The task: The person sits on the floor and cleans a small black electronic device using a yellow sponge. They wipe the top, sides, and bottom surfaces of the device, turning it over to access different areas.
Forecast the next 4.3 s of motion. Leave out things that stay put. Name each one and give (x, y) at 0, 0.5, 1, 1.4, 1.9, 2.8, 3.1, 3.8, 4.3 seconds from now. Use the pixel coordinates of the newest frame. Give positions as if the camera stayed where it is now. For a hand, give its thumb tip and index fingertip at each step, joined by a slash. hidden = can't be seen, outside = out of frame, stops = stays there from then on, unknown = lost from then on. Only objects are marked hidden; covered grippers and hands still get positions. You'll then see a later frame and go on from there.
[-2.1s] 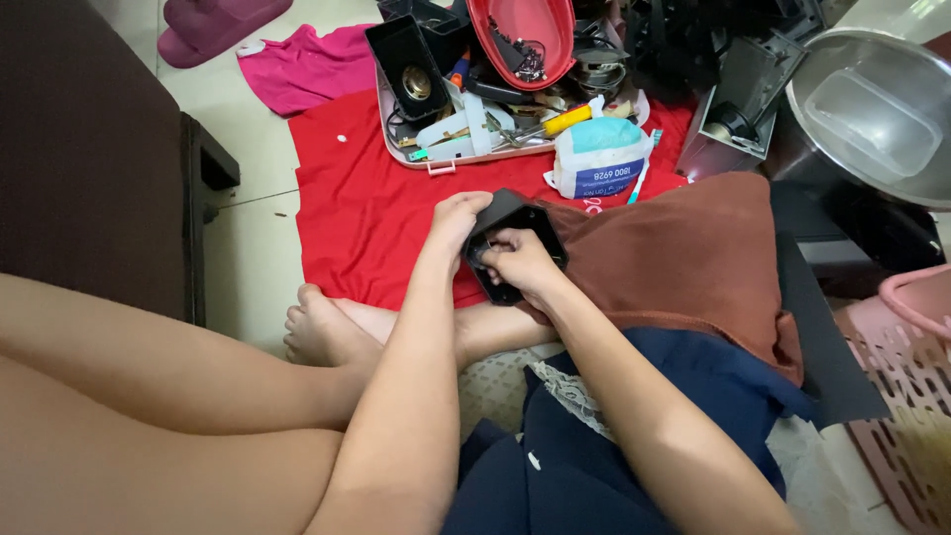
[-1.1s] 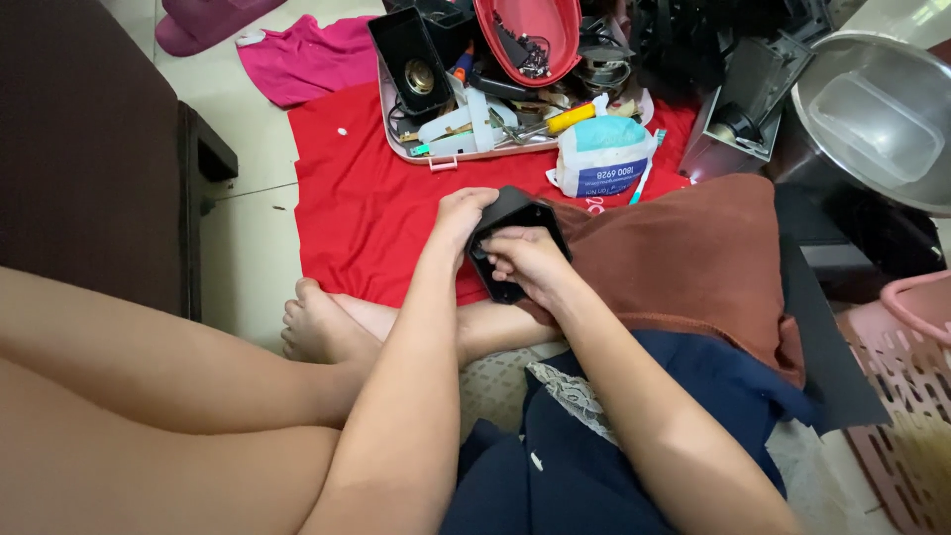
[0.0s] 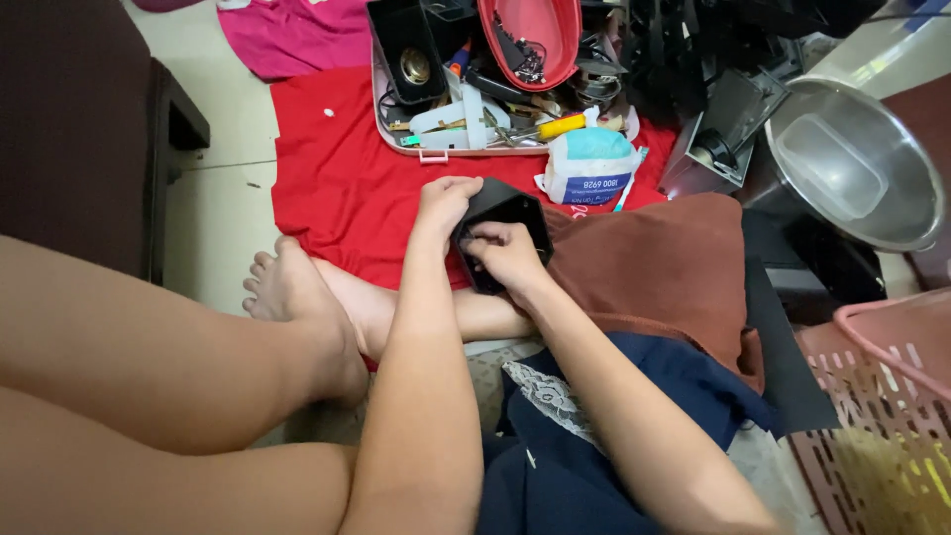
left hand: (479, 181)/(470, 182) (496, 176)/(472, 182) (491, 180)/(476, 185) (485, 176)/(475, 183) (472, 187)/(457, 196) (476, 183)/(458, 190) (480, 185)/(462, 191) (476, 185)/(462, 192) (474, 182)/(454, 191)
right hand: (467, 245)/(460, 237) (464, 238)/(461, 231) (473, 241)/(470, 231) (480, 239)/(476, 231) (508, 221)/(504, 215) (494, 225)/(499, 225) (484, 231)/(477, 234) (482, 228)/(477, 219) (575, 181)/(584, 190)

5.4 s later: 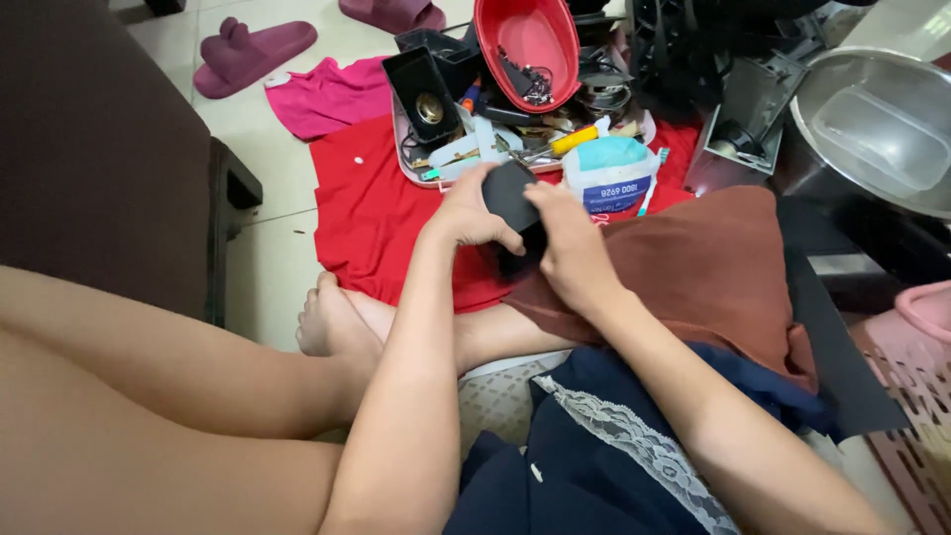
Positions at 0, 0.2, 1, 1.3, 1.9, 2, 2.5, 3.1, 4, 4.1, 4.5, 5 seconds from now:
small black plastic speaker housing: (514, 217) (502, 226) (504, 238) (506, 237) (515, 248) (515, 248) (515, 248) (515, 248) (500, 238) (502, 238) (493, 242) (509, 255)
small yellow sponge pad: hidden hidden (498, 234) (501, 232) (557, 203) (540, 212) (521, 226) (519, 219) hidden hidden hidden (508, 235)
left hand: (521, 251)/(501, 169) (512, 273)/(496, 184) (469, 199)/(475, 202) (470, 198)/(478, 202) (547, 193)/(537, 193) (533, 204)/(530, 203) (510, 218)/(512, 216) (505, 217)/(506, 211) (473, 202)/(476, 206) (474, 202)/(477, 213) (447, 208)/(464, 218) (505, 206)/(498, 203)
right hand: (563, 223)/(525, 189) (521, 228)/(494, 198) (508, 227)/(517, 216) (495, 234)/(510, 223) (567, 203)/(573, 201) (549, 209)/(555, 211) (501, 243)/(520, 216) (508, 234)/(524, 229) (516, 226)/(525, 231) (503, 240)/(511, 248) (505, 234)/(518, 241) (494, 251)/(522, 251)

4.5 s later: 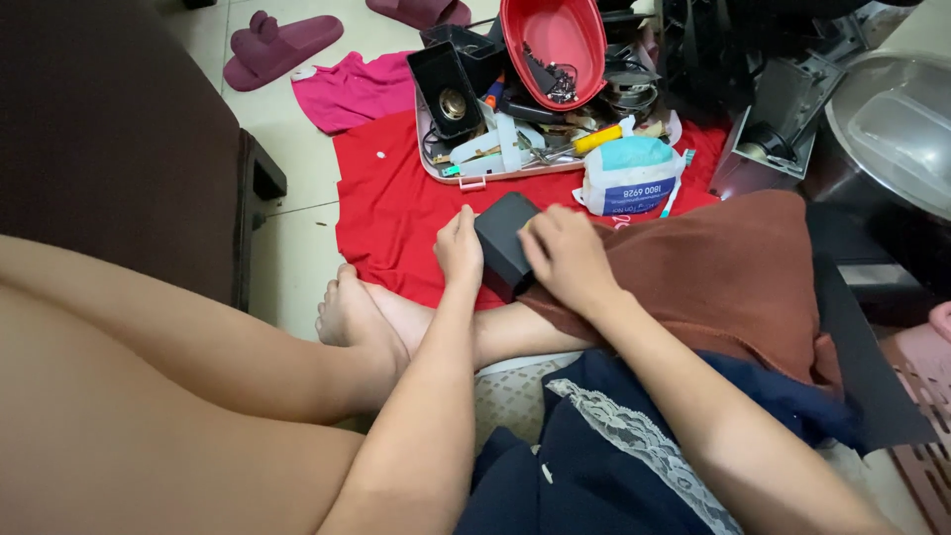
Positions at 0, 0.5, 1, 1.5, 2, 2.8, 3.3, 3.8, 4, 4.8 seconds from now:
small black plastic speaker housing: (511, 242) (527, 255) (530, 259) (530, 257) (534, 250) (537, 234) (514, 239) (511, 246) stops
small yellow sponge pad: hidden (526, 236) (549, 212) (529, 235) (523, 247) (598, 225) (521, 246) (540, 249) (519, 239) (543, 225)
left hand: (465, 208)/(481, 219) (522, 207)/(515, 204) (528, 205)/(512, 208) (538, 211)/(526, 216) (565, 195)/(519, 211) (539, 208)/(500, 224) (508, 210)/(491, 231) stops
right hand: (522, 234)/(535, 241) (512, 251)/(540, 251) (532, 221)/(560, 232) (513, 247)/(544, 253) (505, 262)/(535, 264) (572, 213)/(592, 234) (507, 255)/(534, 264) (525, 258)/(552, 271) (508, 245)/(532, 258) (525, 227)/(552, 243)

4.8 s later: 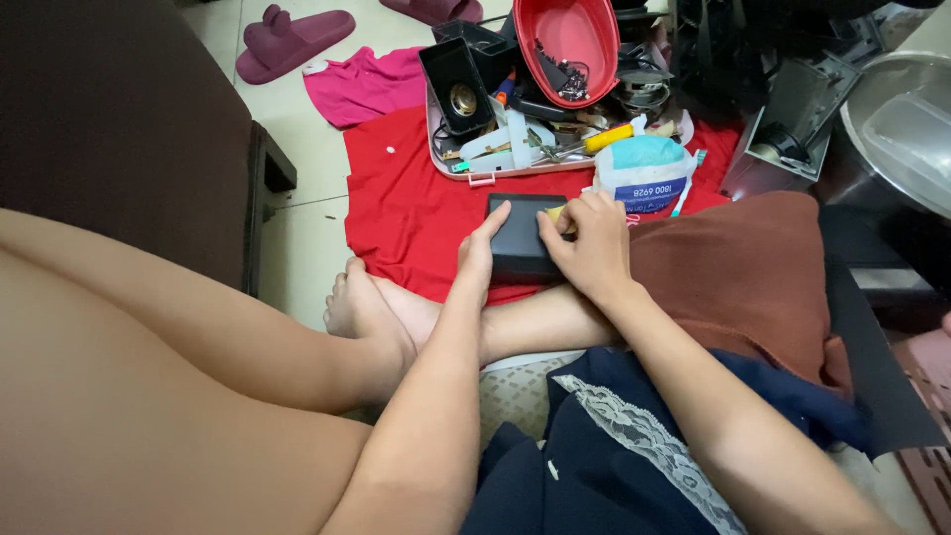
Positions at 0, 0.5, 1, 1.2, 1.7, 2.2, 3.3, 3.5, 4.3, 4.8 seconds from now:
small yellow sponge pad: (557, 217) (525, 217) (523, 234) (536, 232) (519, 250) (520, 243) (547, 220) (550, 219) (533, 234) (530, 241)
right hand: (539, 219)/(566, 235) (519, 218)/(540, 227) (529, 231)/(530, 228) (542, 229)/(542, 227) (525, 244)/(524, 244) (520, 234)/(518, 226) (541, 215)/(548, 240) (550, 215)/(550, 236) (525, 231)/(540, 238) (526, 238)/(541, 240)

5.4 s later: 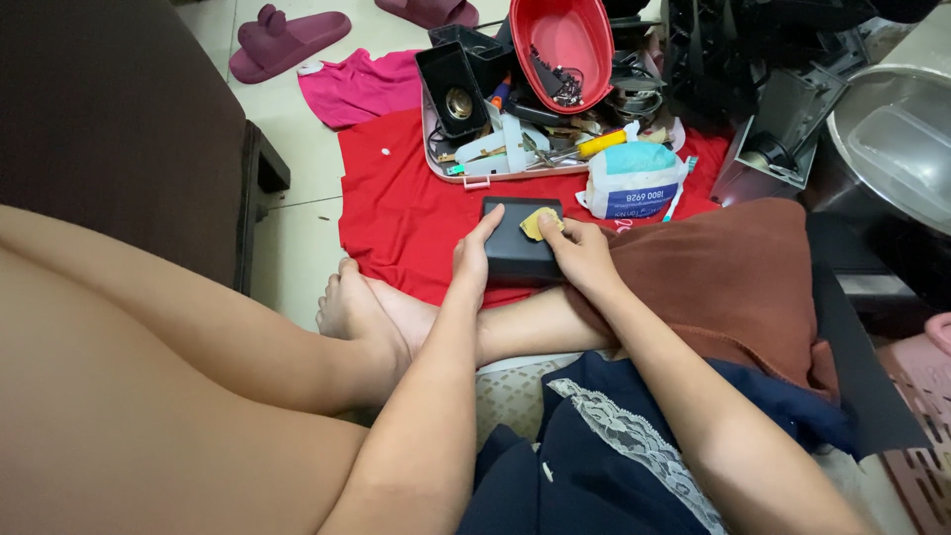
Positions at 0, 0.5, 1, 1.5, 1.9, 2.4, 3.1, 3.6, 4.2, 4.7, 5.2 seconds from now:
small black plastic speaker housing: (522, 238) (520, 237) (522, 236) (521, 233) (527, 243) (515, 245) (532, 236) (549, 230) (519, 212) (511, 218) (503, 219)
small yellow sponge pad: (539, 223) (528, 234) (540, 226) (546, 221) (528, 240) (520, 243) (539, 210) (540, 216) (541, 223) (534, 230) (558, 213)
left hand: (512, 206)/(494, 223) (511, 206)/(492, 223) (514, 205)/(491, 225) (510, 198)/(484, 225) (472, 197)/(500, 229) (476, 199)/(469, 227) (533, 194)/(488, 212) (570, 234)/(509, 203) (546, 255)/(476, 195) (547, 259)/(467, 215) (536, 237)/(457, 219)
right hand: (537, 217)/(539, 237) (523, 225)/(534, 238) (547, 214)/(551, 227) (551, 210)/(554, 219) (525, 229)/(543, 225) (504, 247)/(526, 232) (523, 213)/(558, 217) (583, 180)/(584, 197) (538, 217)/(552, 209) (531, 228)/(548, 218) (564, 214)/(581, 212)

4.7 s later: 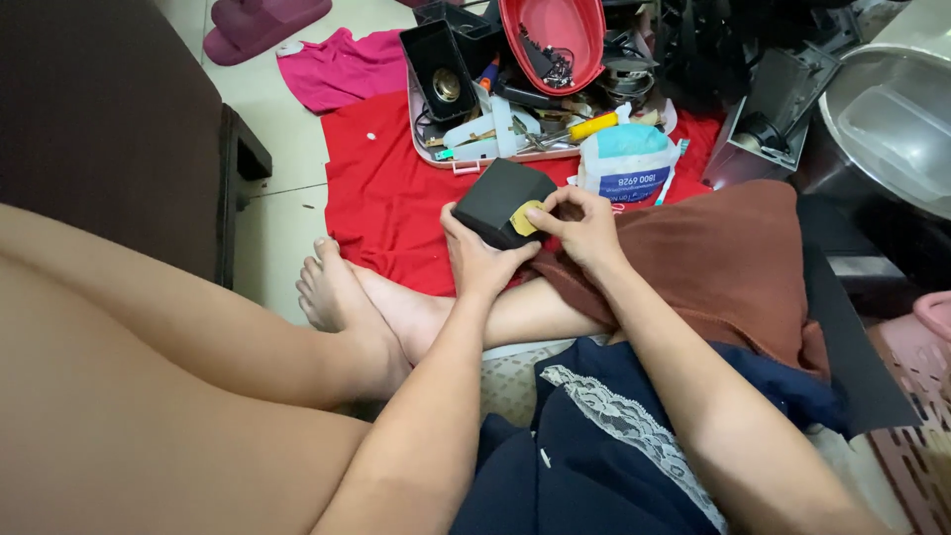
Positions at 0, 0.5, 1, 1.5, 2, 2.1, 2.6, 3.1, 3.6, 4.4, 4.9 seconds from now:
small yellow sponge pad: (528, 218) (552, 201) (543, 208) (531, 221) (509, 251) (517, 238) (535, 220) (525, 229) (541, 212) (541, 212) (512, 240)
left hand: (540, 248)/(459, 203) (530, 226)/(448, 207) (516, 208)/(454, 211) (509, 206)/(455, 215) (503, 204)/(452, 215) (503, 205)/(451, 216) (503, 205)/(453, 217) (504, 206)/(452, 218) (503, 205)/(451, 218) (519, 209)/(455, 209) (506, 205)/(455, 209)
right hand: (525, 215)/(541, 205) (557, 201)/(574, 200) (552, 202)/(565, 196) (537, 220)/(549, 211) (513, 248)/(524, 242) (521, 233)/(534, 227) (544, 218)/(554, 211) (519, 233)/(535, 215) (552, 206)/(561, 206) (545, 209)/(552, 202) (509, 241)/(516, 231)

